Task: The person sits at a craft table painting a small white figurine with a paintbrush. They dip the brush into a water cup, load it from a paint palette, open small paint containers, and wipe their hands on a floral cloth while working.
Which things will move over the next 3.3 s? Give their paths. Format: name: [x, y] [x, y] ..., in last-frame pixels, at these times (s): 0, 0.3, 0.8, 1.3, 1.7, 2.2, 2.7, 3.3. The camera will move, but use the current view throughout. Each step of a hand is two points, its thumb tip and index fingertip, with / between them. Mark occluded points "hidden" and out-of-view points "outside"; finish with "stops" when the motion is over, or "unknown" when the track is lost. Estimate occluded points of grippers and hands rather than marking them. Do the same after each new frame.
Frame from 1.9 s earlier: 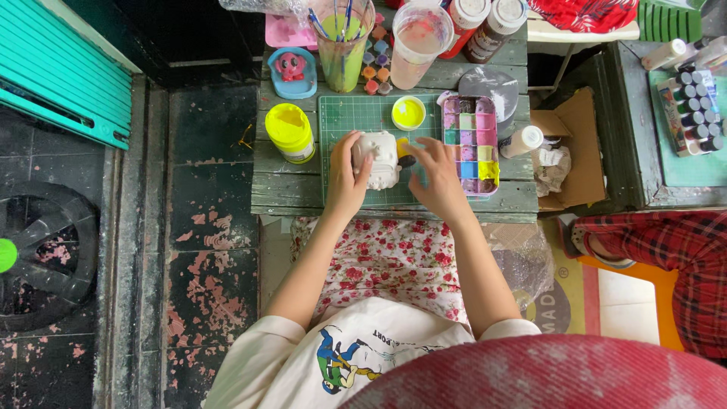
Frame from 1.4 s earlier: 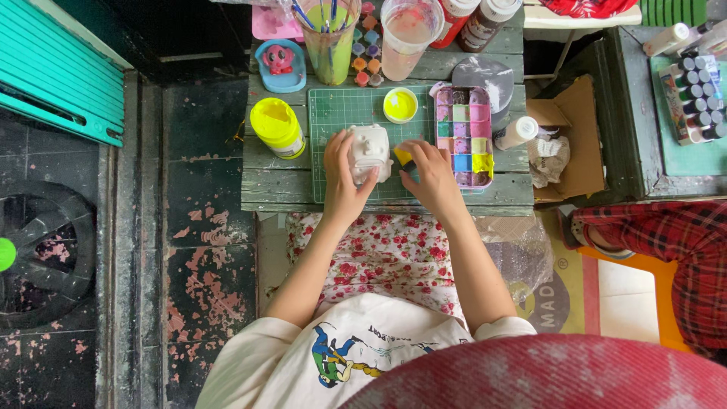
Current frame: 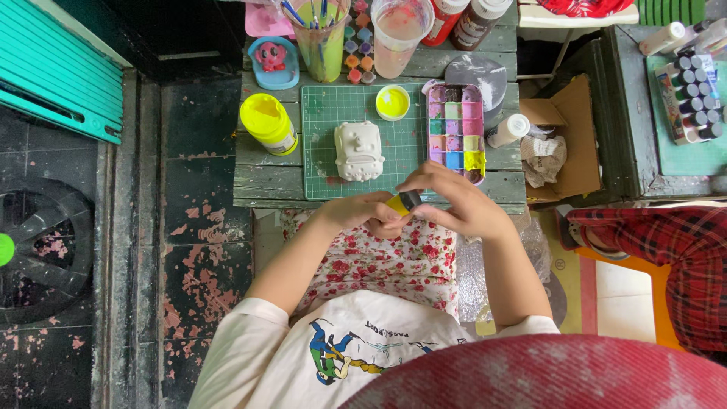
small orange-yellow paint bottle: [396, 206] [388, 207] [383, 215] [388, 211] [377, 209] [391, 174] [387, 173] [350, 145]
small black bottle cap: [410, 200] [403, 199] [400, 212] [407, 209] [462, 190] [519, 171] [501, 171] [495, 167]
left hand: [390, 219]/[380, 224] [385, 215]/[368, 222] [377, 217]/[361, 226] [385, 216]/[368, 224] [360, 208]/[350, 223] [404, 181]/[402, 166] [398, 174]/[396, 161] [369, 146]/[364, 141]
right hand: [416, 214]/[408, 190] [401, 220]/[398, 183] [413, 227]/[398, 208] [412, 227]/[402, 198] [444, 202]/[440, 186] [503, 174]/[541, 164] [492, 176]/[519, 160] [506, 174]/[533, 162]

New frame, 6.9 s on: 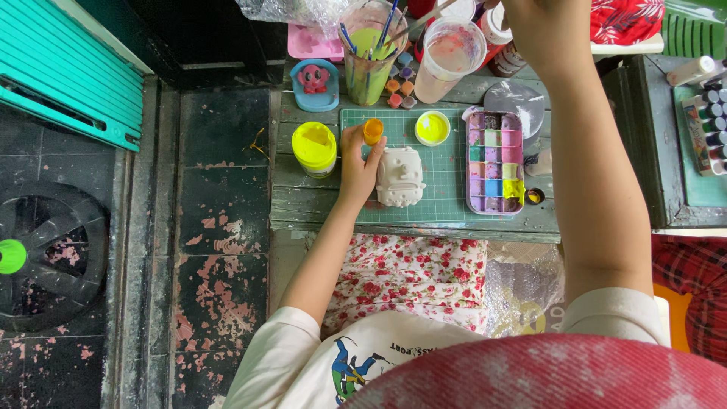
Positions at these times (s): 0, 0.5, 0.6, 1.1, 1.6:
gray-brown paintbrush: [423, 19] [464, 23] [466, 36] [496, 54] [483, 94]
left hand: [384, 142]/[375, 129] [384, 142]/[373, 126] [383, 142]/[372, 125] [381, 142]/[364, 119] [379, 144]/[361, 119]
right hand: outside/[499, 2] [552, 4]/[545, 12] [551, 14]/[547, 21] [552, 48]/[561, 49] [495, 98]/[495, 94]

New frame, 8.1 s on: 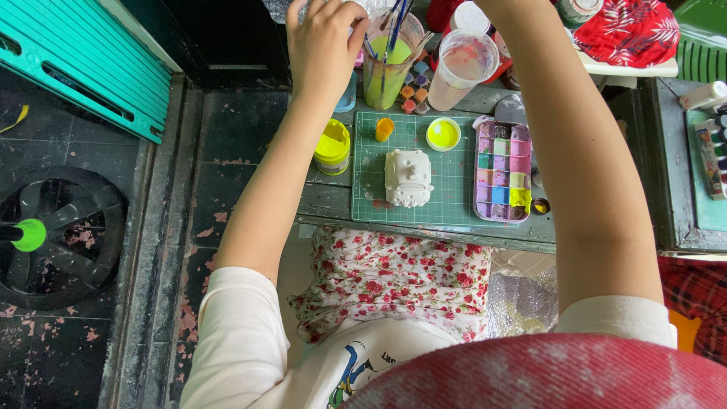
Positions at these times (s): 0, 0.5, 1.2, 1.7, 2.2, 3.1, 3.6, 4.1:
left hand: [365, 19]/[360, 23] [374, 19]/[368, 1] [383, 10]/[387, 10] unknown

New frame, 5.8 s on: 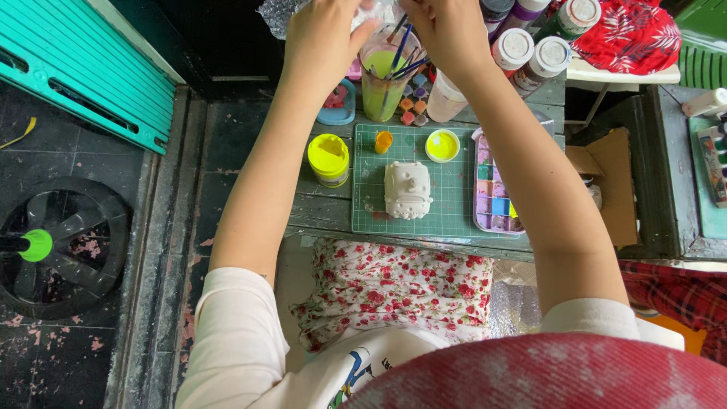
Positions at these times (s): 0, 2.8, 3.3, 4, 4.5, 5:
dark blue paintbrush: hidden hidden [402, 49] [427, 54] [456, 75] [457, 81]
left hand: [377, 24]/[363, 15] [380, 35]/[367, 9] [356, 56]/[364, 25] [361, 55]/[361, 29] stops

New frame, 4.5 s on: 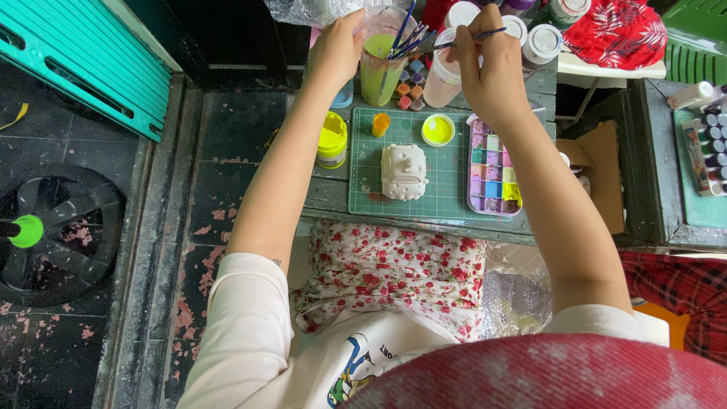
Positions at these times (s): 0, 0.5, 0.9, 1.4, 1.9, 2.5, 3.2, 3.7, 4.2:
left hand: [364, 30]/[362, 5] [364, 32]/[363, 8] [366, 34]/[361, 13] [386, 54]/[379, 42] [390, 34]/[387, 19] [385, 63]/[382, 59] [385, 13]/[384, 2] [368, 35]/[361, 7] [389, 64]/[384, 57]
right hand: [464, 29]/[469, 35] [462, 37]/[468, 38] [461, 44]/[467, 46] [448, 57]/[451, 52] [407, 48]/[407, 18] [400, 41]/[394, 35] [384, 38]/[390, 30] outside outside

